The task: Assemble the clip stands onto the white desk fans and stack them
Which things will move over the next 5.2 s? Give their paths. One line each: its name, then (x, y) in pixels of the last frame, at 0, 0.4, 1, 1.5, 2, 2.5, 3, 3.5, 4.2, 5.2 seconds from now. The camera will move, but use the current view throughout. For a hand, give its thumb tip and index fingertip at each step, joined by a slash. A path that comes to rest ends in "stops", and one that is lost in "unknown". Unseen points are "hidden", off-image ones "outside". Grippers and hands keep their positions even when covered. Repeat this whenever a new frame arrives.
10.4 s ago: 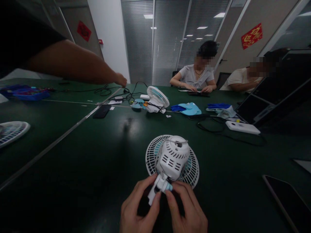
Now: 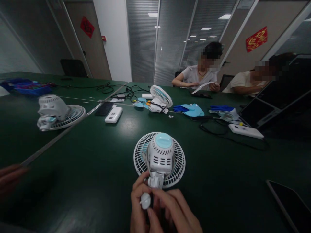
white desk fan with blue motor cap: (160, 157) (160, 156) (161, 156) (161, 155) (160, 155) (160, 155) (160, 155) (164, 139) (165, 128) (165, 128)
white plastic stand bracket: (155, 183) (155, 178) (156, 187) (158, 188) (157, 192) (156, 191) (156, 190) (162, 166) (164, 150) (164, 150)
white knob bolt: (145, 201) (159, 194) (180, 185) (173, 184) (164, 182) (162, 183) (163, 183) (169, 160) (169, 145) (169, 146)
left hand: (145, 198)/(150, 191) (150, 193)/(148, 176) (152, 190)/(142, 173) (158, 194)/(149, 181) (152, 191)/(151, 180) (151, 193)/(149, 181) (151, 193)/(150, 181) (162, 162)/(159, 158) (163, 147)/(161, 144) (162, 147)/(160, 144)

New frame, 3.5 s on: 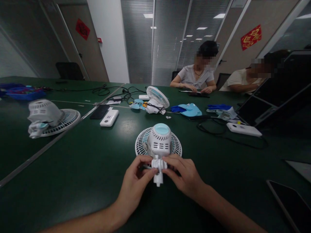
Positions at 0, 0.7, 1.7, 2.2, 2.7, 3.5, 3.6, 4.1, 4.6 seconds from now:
white desk fan with blue motor cap: (159, 142) (162, 131) stops
white plastic stand bracket: (158, 172) (160, 154) (160, 154) (160, 154) (160, 155) (160, 154) (160, 155) (160, 155) (155, 148)
white knob bolt: (165, 165) (165, 149) (165, 150) (166, 150) (166, 150) (166, 150) (166, 150) (166, 150) (160, 148)
left hand: (157, 168)/(154, 164) (159, 151)/(157, 148) (157, 151)/(156, 148) (158, 151)/(157, 147) (158, 151)/(157, 148) (158, 152)/(157, 148) (158, 152)/(157, 148) (158, 153)/(157, 149) (157, 150)/(151, 141)
right hand: (165, 169)/(163, 161) (168, 150)/(166, 150) (171, 153)/(165, 147) (170, 153)/(165, 147) (170, 154)/(165, 148) (169, 151)/(166, 152) (169, 153)/(166, 154) (167, 152)/(164, 147) (171, 155)/(166, 160)

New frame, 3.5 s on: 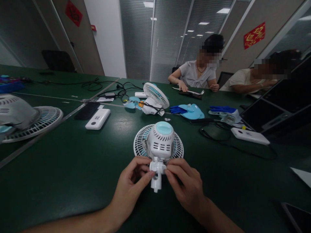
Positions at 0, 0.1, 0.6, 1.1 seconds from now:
white plastic stand bracket: (156, 175) (157, 176) (157, 176) (150, 165)
white knob bolt: (164, 168) (165, 168) (165, 168) (156, 164)
left hand: (154, 172)/(153, 165) (153, 172)/(153, 165) (154, 173)/(152, 166) (153, 167)/(146, 155)
right hand: (169, 169)/(165, 171) (169, 174)/(164, 175) (166, 172)/(162, 164) (172, 177)/(164, 183)

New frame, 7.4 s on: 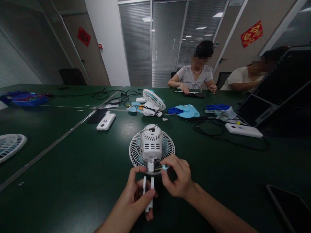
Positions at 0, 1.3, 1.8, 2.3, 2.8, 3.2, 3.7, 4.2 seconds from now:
white plastic stand bracket: (148, 193) (145, 172) (144, 173) (145, 172) stops
light blue knob bolt: (165, 167) (162, 167) (161, 169) (154, 168) (153, 167) (152, 167) (153, 168) (153, 169)
left hand: (152, 190)/(146, 174) (148, 169)/(143, 166) (147, 187)/(142, 162) (144, 189)/(144, 164) (143, 189)/(142, 164) (145, 187)/(143, 164) (145, 187)/(143, 165) (143, 189)/(144, 164)
right hand: (164, 170)/(162, 166) (160, 171)/(159, 165) (158, 173)/(158, 167) (150, 175)/(155, 168) (157, 171)/(155, 168) (156, 167)/(154, 167) stops

